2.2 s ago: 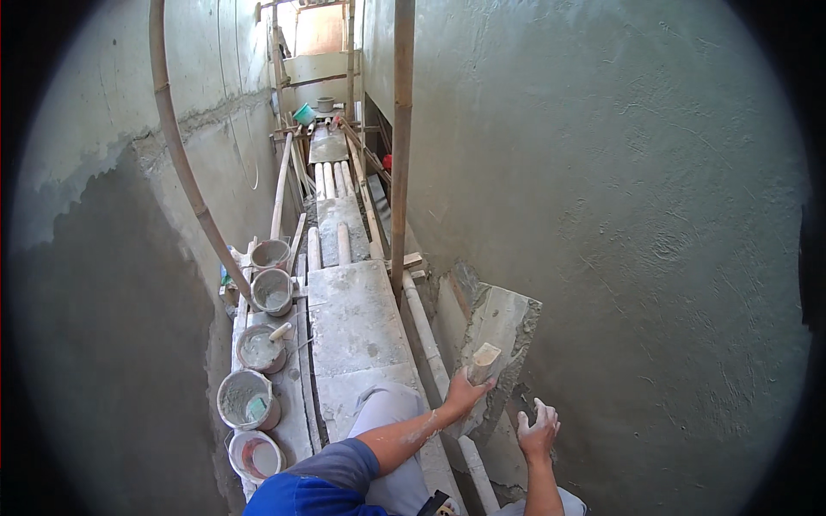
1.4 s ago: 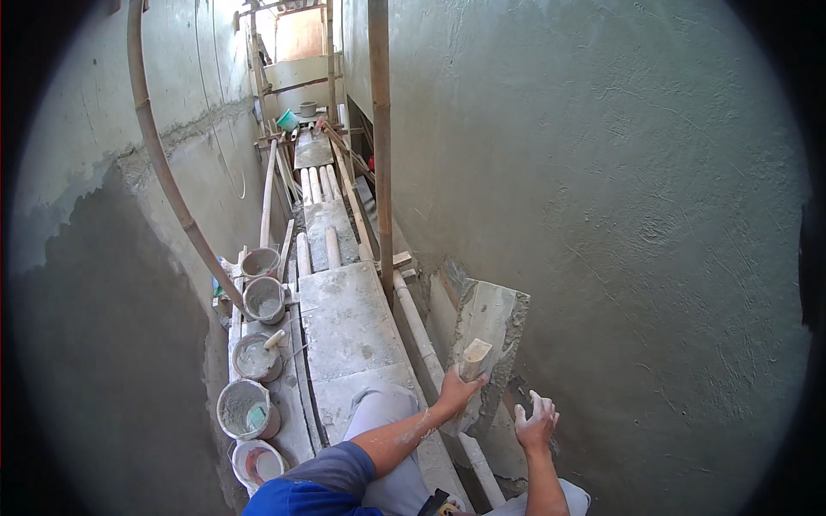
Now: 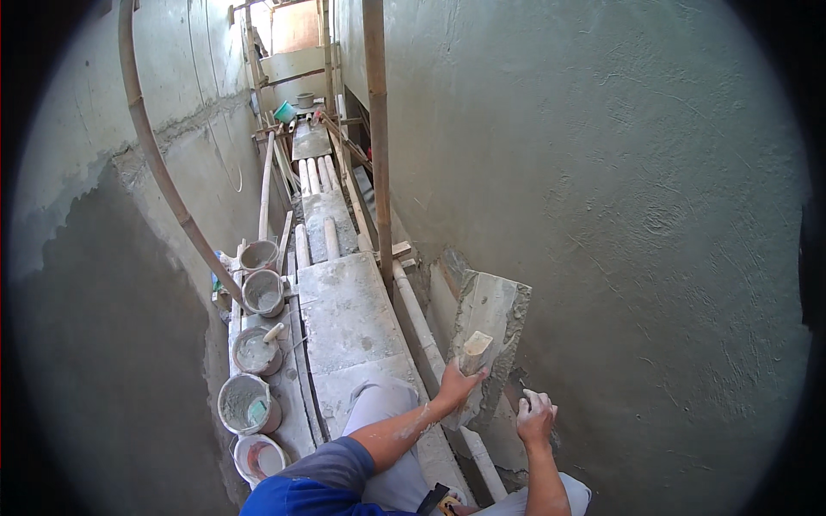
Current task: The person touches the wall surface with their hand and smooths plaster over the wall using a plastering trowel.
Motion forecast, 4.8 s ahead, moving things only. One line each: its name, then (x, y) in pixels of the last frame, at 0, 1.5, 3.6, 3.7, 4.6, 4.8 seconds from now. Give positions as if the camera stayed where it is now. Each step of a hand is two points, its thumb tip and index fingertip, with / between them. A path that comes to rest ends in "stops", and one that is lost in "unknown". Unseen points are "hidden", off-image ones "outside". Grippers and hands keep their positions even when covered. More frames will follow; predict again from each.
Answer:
large rectangular plastering trowel with wooden handle: (485, 344) (468, 336) hidden hidden (552, 487) (568, 489)
left hand: (486, 370)/(473, 357) (472, 367)/(464, 357) (548, 391)/(551, 351) (521, 381)/(520, 345) (265, 396)/(256, 385) (286, 391)/(278, 382)
right hand: (523, 401)/(527, 392) (523, 407)/(529, 383) outside outside (547, 489)/(555, 480) (563, 494)/(570, 487)

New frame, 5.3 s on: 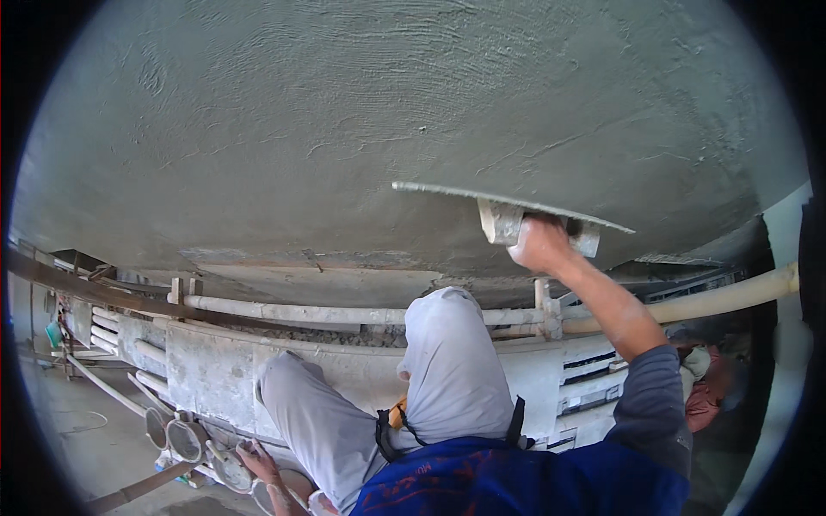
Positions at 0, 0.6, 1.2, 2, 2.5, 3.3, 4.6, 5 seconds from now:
large rectangular plastering trowel with wooden handle: (527, 213) (686, 5) hidden (699, 120) (460, 176) hidden (722, 134) (618, 151)
left hand: (253, 439)/(245, 439) (247, 421)/(237, 421) (245, 424)/(235, 425) (236, 362)/(229, 359) (447, 194)/(444, 189) unknown
right hand: (522, 243)/(523, 231) (691, 60)/(689, 41) (747, 72)/(741, 71) (645, 160)/(646, 158) (463, 222)/(463, 209) unknown

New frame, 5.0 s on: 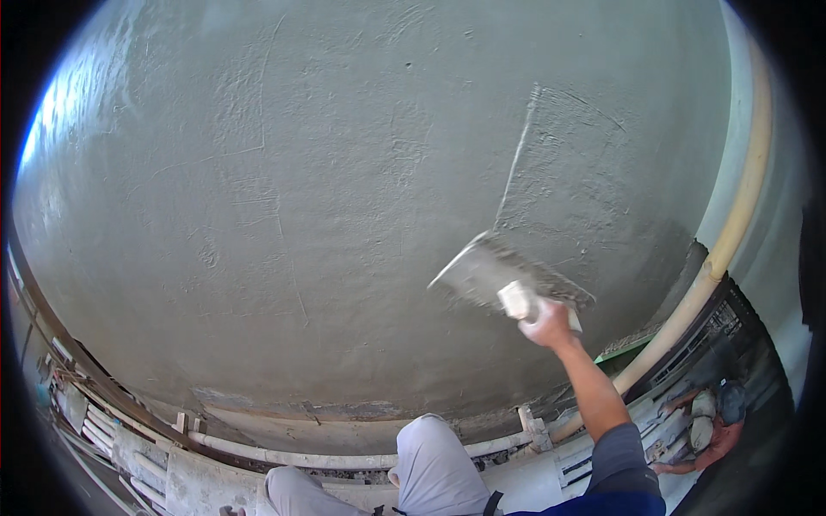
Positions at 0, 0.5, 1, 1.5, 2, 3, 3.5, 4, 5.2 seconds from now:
large rectangular plastering trowel with wooden handle: (516, 284) (563, 149) (642, 171) (605, 284) (556, 355) (567, 345) (599, 296) (537, 256) (536, 293)
left hand: (243, 512)/(232, 510) (239, 474)/(228, 469) (230, 481)/(218, 476) outside (221, 495)/(208, 488) (217, 504)/(203, 496) outside/(221, 515) (259, 509)/(246, 503) outside/(240, 512)
right hand: (524, 315)/(532, 301) (578, 183)/(587, 170) (647, 167)/(646, 173) (616, 282)/(614, 286) (562, 351)/(562, 354) (570, 351)/(571, 353) (610, 299)/(610, 303) (541, 276)/(544, 272) (552, 310)/(560, 296)

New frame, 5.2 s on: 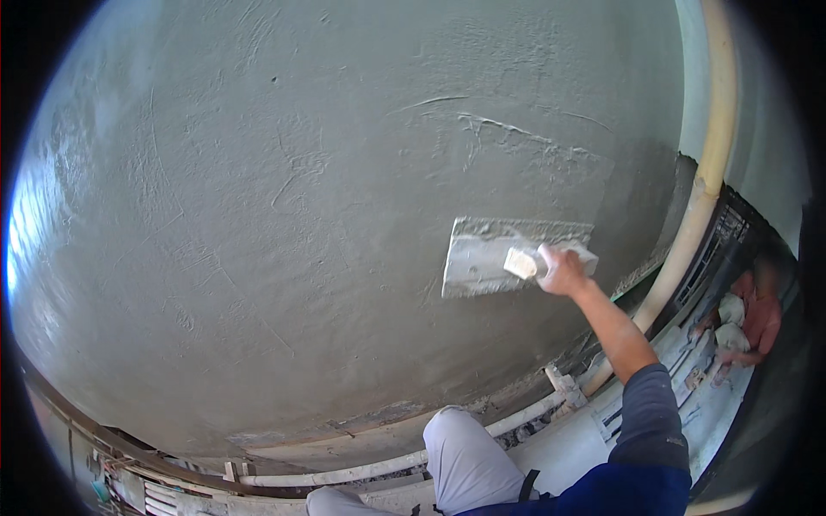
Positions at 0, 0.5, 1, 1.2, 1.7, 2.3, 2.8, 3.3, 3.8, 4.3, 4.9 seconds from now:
large rectangular plastering trowel with wooden handle: (519, 257) (420, 168) (540, 98) (579, 102) (613, 197) (563, 312) (554, 337) (545, 262) (586, 279) (534, 276) (295, 353)
left hand: outside outside/(279, 514) outside/(286, 513) outside/(286, 511) outside outside outside outside outside outside outside
right hand: (542, 270)/(546, 253) (438, 222)/(458, 193) (544, 106)/(568, 92) (580, 111)/(599, 109) (616, 197)/(619, 201) (565, 311)/(569, 321) (559, 333)/(556, 339) (555, 255)/(557, 260) (586, 292)/(592, 289) (540, 294)/(544, 290) (328, 377)/(324, 351)

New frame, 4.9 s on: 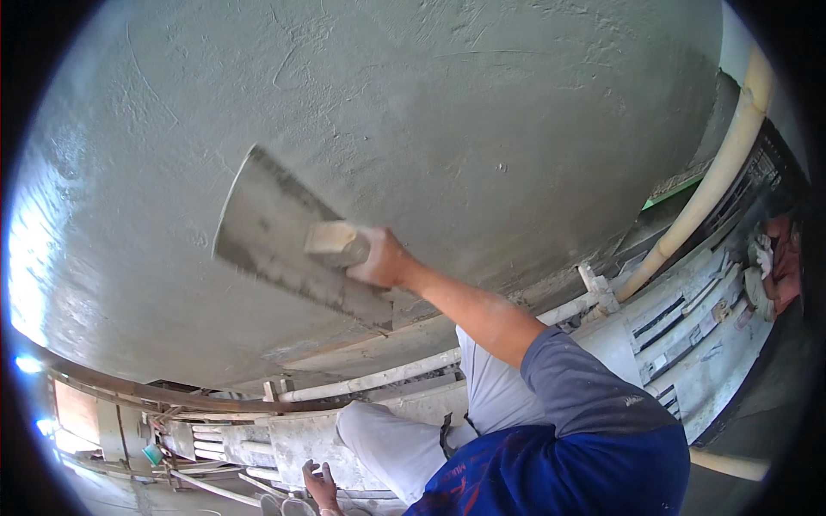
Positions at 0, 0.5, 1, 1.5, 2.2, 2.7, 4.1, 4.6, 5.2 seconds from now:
large rectangular plastering trowel with wooden handle: (314, 243) (463, 229) (510, 245) (478, 186) (590, 200) (629, 237) (480, 261) (452, 292) (494, 269)
left hand: (326, 467)/(312, 462) (347, 498)/(334, 497) (338, 485)/(324, 482) (336, 468)/(321, 465) (337, 487)/(321, 484) (332, 469)/(318, 463) outside (367, 505)/(359, 500) outside
right hand: (351, 266)/(345, 237) (492, 248)/(496, 228) (526, 255)/(524, 237) (472, 231)/(480, 215) (570, 216)/(570, 214) (620, 246)/(616, 247) (488, 276)/(491, 273) (452, 320)/(449, 304) (494, 290)/(495, 275)

